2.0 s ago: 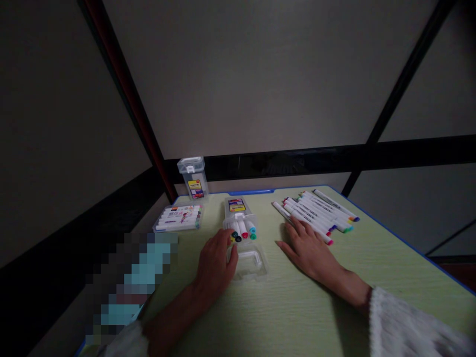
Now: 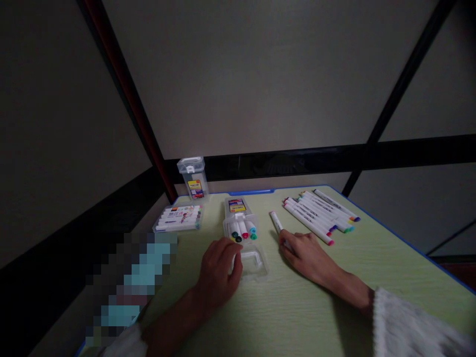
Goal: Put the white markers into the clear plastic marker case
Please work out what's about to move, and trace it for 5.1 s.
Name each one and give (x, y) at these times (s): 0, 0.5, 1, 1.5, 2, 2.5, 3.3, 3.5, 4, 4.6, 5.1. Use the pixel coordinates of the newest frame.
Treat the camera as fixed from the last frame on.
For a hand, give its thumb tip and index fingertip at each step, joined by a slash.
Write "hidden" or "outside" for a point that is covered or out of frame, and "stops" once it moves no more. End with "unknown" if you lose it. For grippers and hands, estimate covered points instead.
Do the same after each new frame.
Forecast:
white marker with pink ends: (280, 230) (277, 233) (279, 229) (286, 231) (288, 225) (289, 230) (292, 258) (293, 262) (302, 273) (306, 277) (306, 278)
left hand: (238, 253)/(244, 252) (249, 280)/(260, 282) (250, 281)/(261, 284) (251, 284)/(262, 287) (253, 285)/(263, 289) (254, 286)/(266, 287) (265, 284)/(268, 277) (264, 283)/(267, 281) (267, 283)/(267, 278) (278, 304)/(267, 295) (276, 303)/(267, 297)
right hand: (284, 246)/(282, 248) (281, 247)/(278, 249) (280, 241)/(280, 241) (288, 233)/(288, 232) (289, 236)/(290, 215) (281, 249)/(282, 226) (273, 277)/(268, 271) (273, 281)/(268, 274) (279, 275)/(281, 279) (280, 273)/(296, 283) (282, 278)/(298, 286)

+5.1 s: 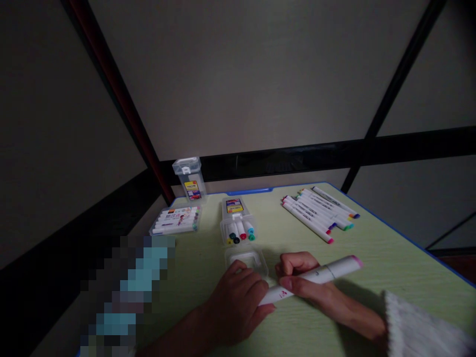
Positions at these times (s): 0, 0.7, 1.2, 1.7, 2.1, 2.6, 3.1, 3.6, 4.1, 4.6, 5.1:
white marker with pink ends: (306, 281) (305, 281) (296, 282) (292, 285) (290, 279) (287, 279) (279, 272) (279, 272) (276, 282) (276, 289) (278, 290)
left hand: (276, 308)/(267, 301) (272, 308)/(263, 301) (273, 314)/(261, 309) (275, 319)/(262, 316) (269, 308)/(260, 304) (270, 312)/(259, 309) (263, 300)/(260, 299) (263, 300)/(260, 299) (267, 316)/(256, 314) (270, 321)/(251, 329) outside/(282, 323)
right hand: (281, 282)/(298, 289) (287, 270)/(297, 286) (299, 247)/(305, 270) (291, 253)/(304, 263) (292, 249)/(307, 265) (289, 241)/(299, 261) (293, 234)/(288, 250) (287, 244)/(289, 252) (282, 245)/(285, 256) (279, 247)/(282, 259) (276, 247)/(280, 261)

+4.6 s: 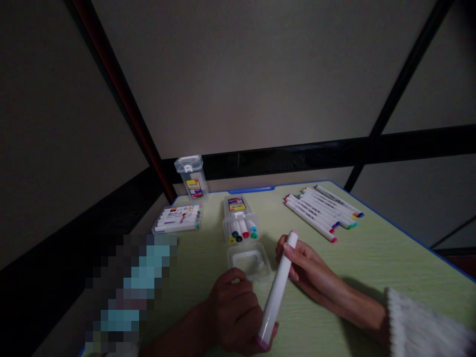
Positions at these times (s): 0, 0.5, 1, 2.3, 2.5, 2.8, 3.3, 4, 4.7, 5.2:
white marker with pink ends: (279, 287) (281, 288) (282, 291) (280, 287) (280, 287) (278, 277) (275, 270) (268, 262) stops
left hand: (274, 319)/(255, 326) outside/(286, 321) (289, 353)/(291, 327) outside/(287, 318) outside/(287, 318) (291, 340)/(285, 307) (288, 330)/(285, 297) (288, 319)/(282, 287) (283, 311)/(281, 283) (283, 310)/(280, 284)
right hand: (282, 245)/(285, 257) (279, 245)/(283, 259) (278, 249)/(280, 260) (272, 253)/(273, 266) (273, 253)/(272, 266) (272, 256)/(273, 269) (271, 264)/(269, 275) (268, 261)/(260, 283) (267, 264)/(274, 294) (267, 265)/(274, 294)

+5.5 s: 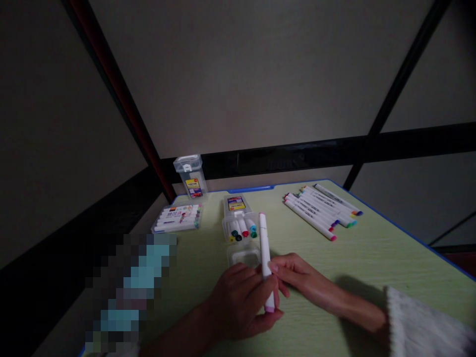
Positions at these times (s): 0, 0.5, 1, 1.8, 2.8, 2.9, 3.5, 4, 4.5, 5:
white marker with pink ends: (266, 261) (263, 266) (260, 267) (253, 251) (249, 241) (248, 240) (247, 232) (245, 227) (243, 224) (241, 223)
left hand: (283, 314)/(281, 284) (293, 329)/(283, 303) (293, 327)/(283, 304) (272, 290)/(270, 276) (258, 268)/(260, 256) (257, 267)/(260, 254) (253, 263)/(255, 239) (253, 263)/(256, 240) (250, 261)/(253, 233) (249, 261)/(251, 233)
right hand: (269, 265)/(274, 294) (269, 274)/(281, 301) (266, 278)/(277, 304) (264, 279)/(255, 292) (263, 290)/(247, 286) (263, 290)/(245, 282) (262, 291)/(245, 278) (263, 290)/(244, 277) (263, 291)/(246, 280) (262, 290)/(246, 282)

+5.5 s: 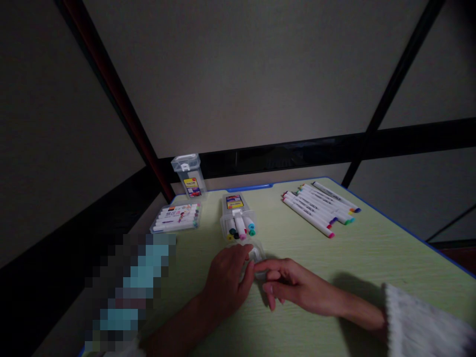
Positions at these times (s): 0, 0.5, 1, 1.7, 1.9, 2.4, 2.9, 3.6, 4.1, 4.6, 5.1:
left hand: (249, 262)/(255, 251) (250, 263)/(259, 260) (252, 268)/(261, 271) (250, 270)/(260, 272) (250, 272)/(261, 275) (251, 274)/(261, 276) (250, 273)/(261, 275) (257, 271)/(265, 264) (257, 274)/(265, 265) (257, 274)/(265, 264) (250, 264)/(256, 253)
right hand: (260, 290)/(245, 279) (261, 289)/(244, 277) (262, 291)/(248, 282) (266, 290)/(248, 280) (267, 289)/(249, 282) (263, 289)/(250, 284) (264, 292)/(250, 285) (263, 281)/(252, 280) (265, 273)/(258, 274) (273, 260)/(267, 266) (272, 264)/(266, 269)

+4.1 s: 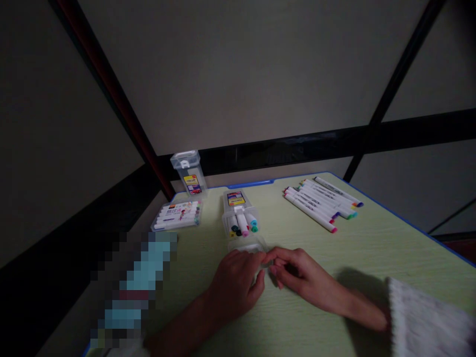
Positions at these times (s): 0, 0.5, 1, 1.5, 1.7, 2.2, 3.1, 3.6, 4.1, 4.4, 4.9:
white marker with red ends: (309, 213) (309, 213) (309, 213) (309, 213) (309, 213) (309, 213) (305, 211) (303, 211) (299, 214) (294, 219) (282, 216)
left hand: (260, 270)/(268, 261) (260, 270)/(268, 260) (253, 261)/(259, 249) (253, 260)/(260, 251) (256, 265)/(264, 265) (258, 269)/(266, 275) (261, 275)/(267, 283) stops
right hand: (268, 269)/(261, 270) (275, 256)/(270, 262) (274, 260)/(269, 265) (275, 261)/(268, 266) (275, 262)/(268, 266) (280, 256)/(271, 259) (320, 217)/(316, 212) (317, 220)/(310, 214) (310, 225)/(304, 216) (301, 232)/(295, 217) (291, 232)/(286, 214)

